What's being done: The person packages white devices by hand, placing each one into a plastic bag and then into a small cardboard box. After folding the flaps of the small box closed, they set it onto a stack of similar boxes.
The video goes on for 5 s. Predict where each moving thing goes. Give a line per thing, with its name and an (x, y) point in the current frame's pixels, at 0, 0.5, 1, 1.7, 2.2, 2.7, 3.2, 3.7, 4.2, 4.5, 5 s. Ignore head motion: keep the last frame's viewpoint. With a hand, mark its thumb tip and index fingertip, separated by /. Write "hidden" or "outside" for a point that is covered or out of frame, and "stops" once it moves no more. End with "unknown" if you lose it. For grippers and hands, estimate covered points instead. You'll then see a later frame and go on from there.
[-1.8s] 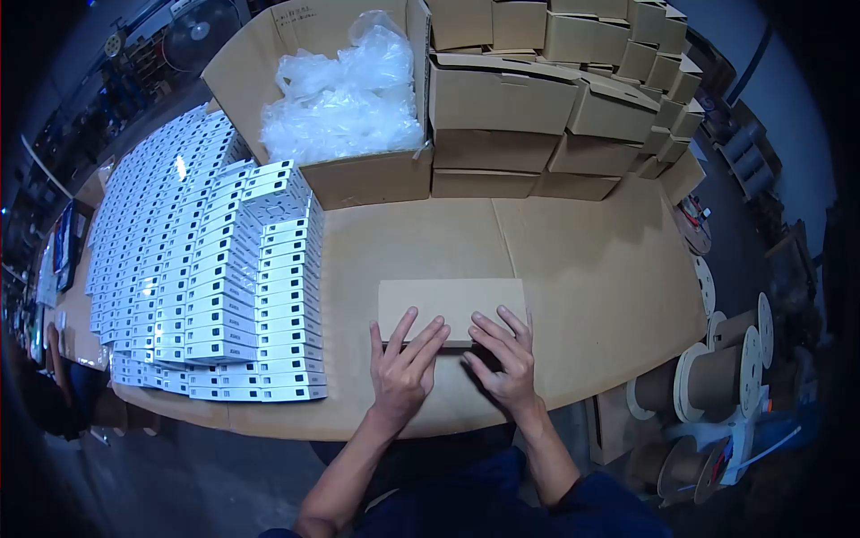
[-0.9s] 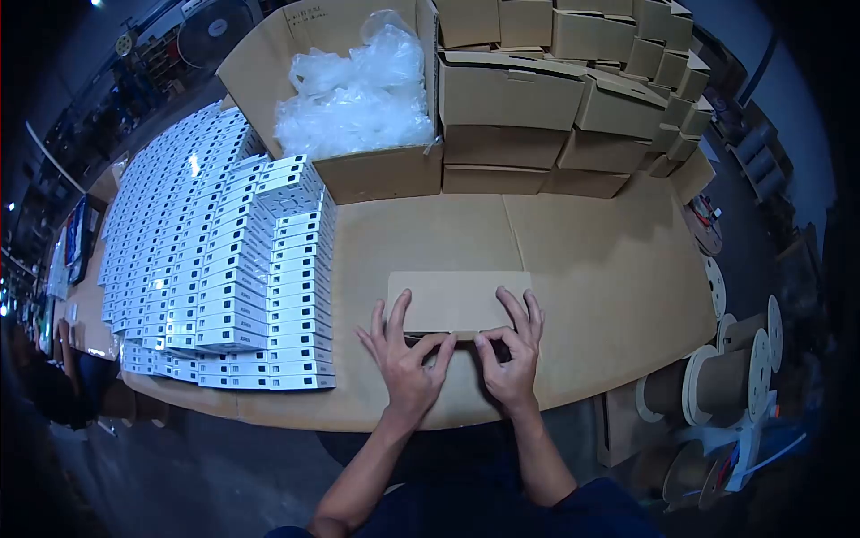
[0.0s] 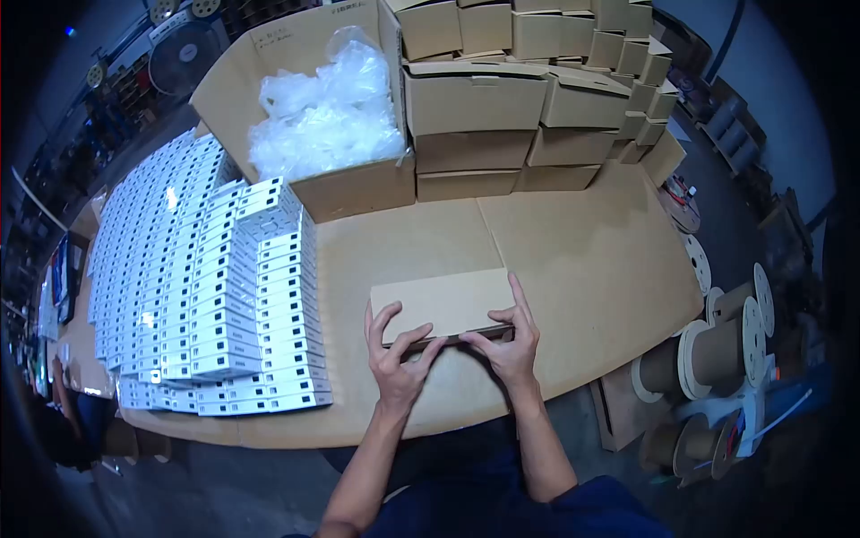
small brown cardboard box: (442, 308) (442, 306) (445, 302) (660, 224) (667, 197) stops
small brown cardboard box: (586, 101) (586, 101) (586, 101) (586, 101) (586, 101) (586, 101) (586, 101) (586, 101) (586, 101) (581, 95) (599, 191)
left hand: (440, 341)/(424, 328) (425, 340)/(404, 315) (406, 337)/(375, 300) (620, 216)/(620, 190) (640, 181)/(638, 160) (640, 182)/(634, 162) (638, 185)/(633, 162) (627, 226)/(628, 203) (583, 140)/(606, 74) (552, 113)/(582, 73) (559, 223)/(607, 193)
right hand: (462, 336)/(495, 321) (480, 335)/(514, 305) (488, 340)/(519, 287) (664, 263)/(693, 257) (671, 236)/(696, 225) (664, 233)/(685, 227) (665, 232)/(684, 225) (655, 240)/(666, 238) (657, 118)/(648, 108) (659, 109)/(647, 100) (639, 233)/(646, 167)

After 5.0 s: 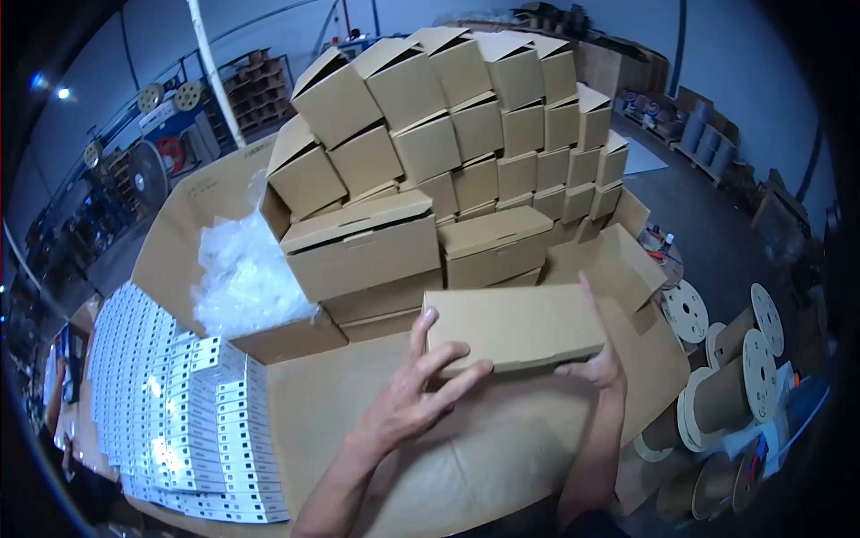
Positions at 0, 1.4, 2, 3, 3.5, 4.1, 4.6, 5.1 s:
small brown cardboard box: (511, 330) (342, 403) (330, 357) (337, 350) (306, 358) stops
white square device: (206, 344) (206, 344) (206, 344) (206, 344) (206, 344) (219, 386) (255, 330) (275, 242)
left hand: (446, 389)/(487, 363) (312, 427)/(289, 395) (295, 361)/(278, 356) (294, 377)/(276, 363) (213, 391)/(194, 368) (207, 406)/(198, 389) (204, 352)/(198, 342) (249, 228)/(250, 219)
right hand: (554, 378)/(576, 279) (375, 406)/(375, 375) (360, 356)/(371, 327) (405, 336)/(424, 309) (239, 383)/(216, 347) (231, 392)/(219, 355) (242, 348)/(231, 348) (250, 274)/(239, 249)

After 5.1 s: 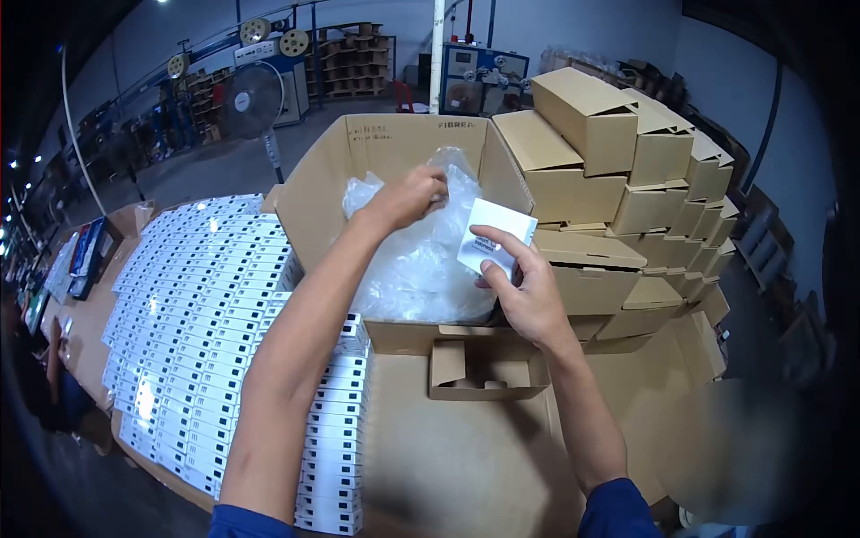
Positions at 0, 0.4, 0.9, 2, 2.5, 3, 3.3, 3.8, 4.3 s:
white square device: (496, 239) (499, 174) (504, 398) (490, 522) (520, 516) (546, 503) (494, 502) (469, 491) (451, 473)
clear plastic bag: (447, 182) (416, 144) (429, 453) outside (475, 527) (468, 516) (459, 521) (463, 529) (455, 512)
left hand: (439, 206)/(442, 197) (387, 160)/(387, 159) (359, 415)/(380, 407) outside/(460, 534) outside/(454, 497) (468, 528)/(461, 503) (471, 525)/(461, 499) (435, 505)/(451, 488) (416, 491)/(436, 476)
right hand: (486, 268)/(476, 234) (437, 218)/(475, 152) (476, 462)/(482, 450) outside outside/(504, 534) (551, 526)/(545, 527) (503, 532)/(500, 517) (507, 513)/(488, 491) (489, 504)/(491, 493)

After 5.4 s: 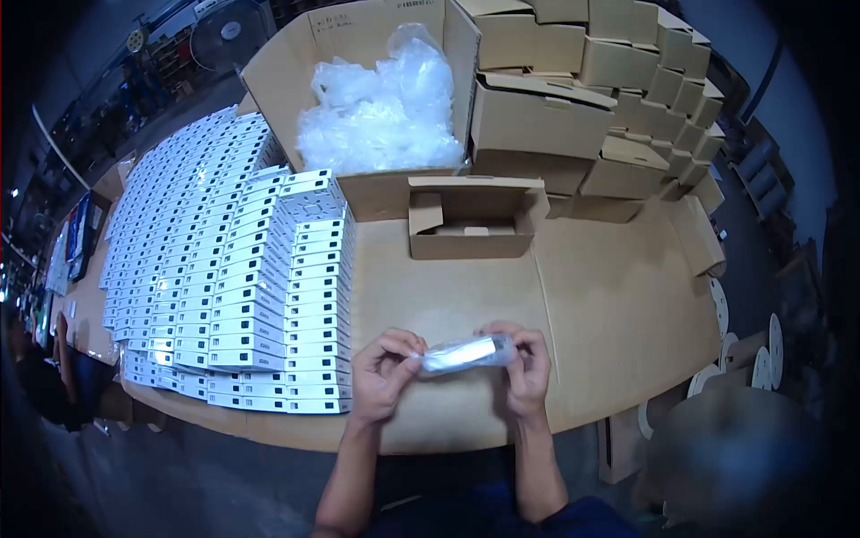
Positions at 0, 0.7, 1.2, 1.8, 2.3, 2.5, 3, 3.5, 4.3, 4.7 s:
white square device: (460, 355) (451, 356) (455, 350) (461, 359) (451, 352) (460, 320) (526, 193) (526, 203) (520, 210) (521, 213)
clear plastic bag: (465, 355) (451, 357) (447, 350) (447, 355) (445, 353) (451, 318) (525, 186) (527, 199) (520, 209) (520, 211)
left hand: (418, 360)/(414, 358) (438, 356)/(442, 337) (424, 343)/(438, 343) (449, 375)/(449, 344) (440, 365)/(442, 345) (447, 335)/(443, 296) (443, 257)/(432, 230) (437, 255)/(420, 218) (430, 255)/(425, 223) (428, 255)/(425, 226)
right hand: (507, 342)/(504, 337) (464, 367)/(465, 350) (470, 374)/(464, 353) (476, 371)/(478, 349) (479, 368)/(479, 351) (488, 343)/(489, 335) (542, 213)/(547, 200) (532, 211)/(540, 204) (529, 221)/(532, 215) (532, 225)/(538, 216)

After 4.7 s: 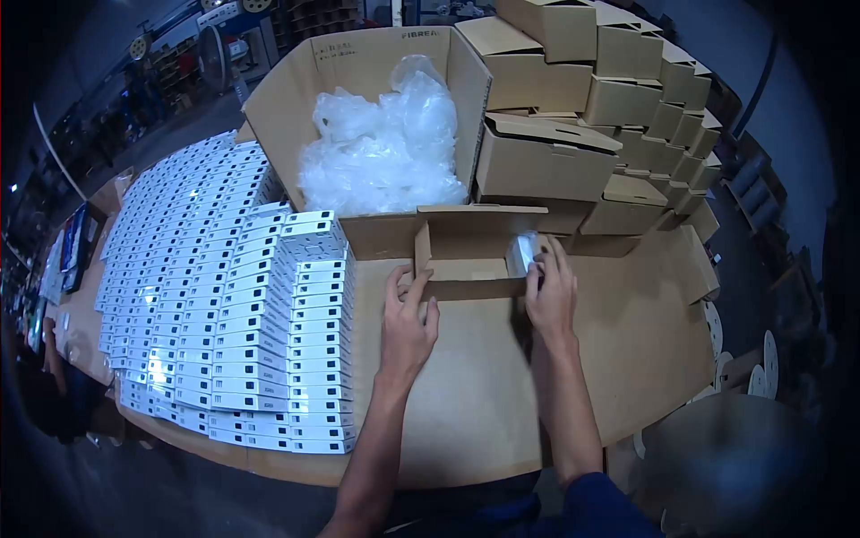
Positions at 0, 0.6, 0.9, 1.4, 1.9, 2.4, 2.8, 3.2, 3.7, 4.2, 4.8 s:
white square device: (310, 217) (310, 217) (305, 222) (360, 241) (449, 131) (439, 108) (393, 105) (490, 251) (492, 418) (478, 397) (472, 404)
clear plastic bag: hidden hidden hidden hidden hidden (372, 110) (370, 120) (437, 329) (447, 421) (437, 402) (437, 415)
left hand: (431, 302)/(429, 272) (304, 263)/(296, 223) (308, 268)/(300, 234) (357, 275)/(355, 243) (379, 175)/(387, 157) (361, 99)/(353, 94) (351, 86)/(358, 80) (428, 330)/(417, 310) (386, 390)/(415, 396) (452, 417)/(442, 406) (424, 377)/(412, 376)
right hand: (534, 269)/(539, 259) (368, 255)/(342, 202) (359, 249)/(332, 197) (382, 225)/(356, 211) (445, 153)/(423, 140) (412, 126)/(419, 96) (379, 117)/(379, 111) (482, 301)/(478, 283) (463, 446)/(463, 437) (464, 430)/(466, 418) (463, 429)/(468, 423)

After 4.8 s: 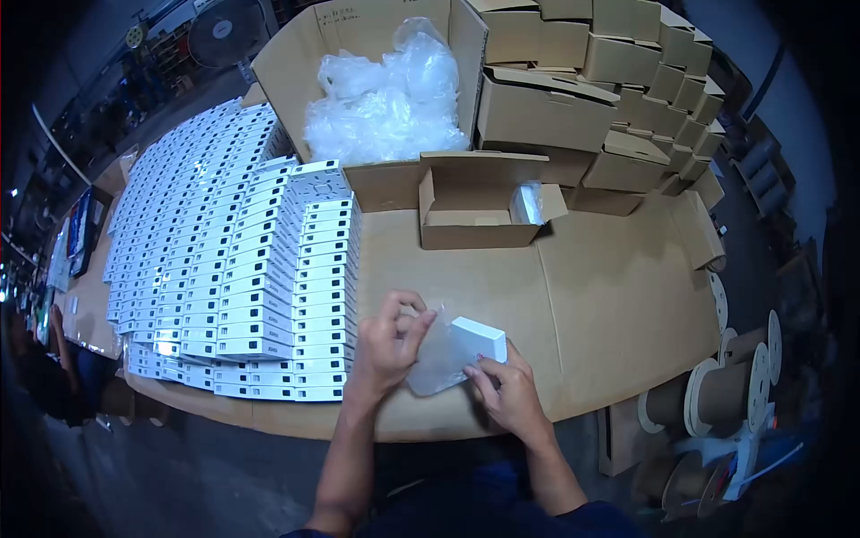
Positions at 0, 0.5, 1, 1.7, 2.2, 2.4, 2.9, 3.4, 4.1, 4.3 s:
white square device: (476, 347) (496, 335) (551, 283) (453, 310) (443, 320) (447, 316) (451, 332) (454, 334) (448, 329) (452, 326)
clear plastic bag: (441, 355) (447, 329) (464, 347) (455, 350) (447, 355) (449, 351) (451, 337) (449, 331) (448, 326) (447, 323)
left hand: (426, 312)/(415, 313) (467, 363)/(449, 318) (461, 366)/(451, 331) (465, 368)/(450, 332) (418, 337)/(434, 324) (413, 331)/(434, 316) (406, 325)/(413, 288) (417, 328)/(414, 282) (416, 320)/(435, 321) (410, 316)/(433, 316)
right hand: (467, 372)/(472, 367) (478, 358)/(480, 351) (566, 305)/(598, 263) (488, 308)/(459, 300) (490, 325)/(483, 288) (480, 329)/(477, 309) (493, 319)/(491, 313) (455, 352)/(465, 304) (501, 316)/(494, 311) (458, 354)/(446, 342)

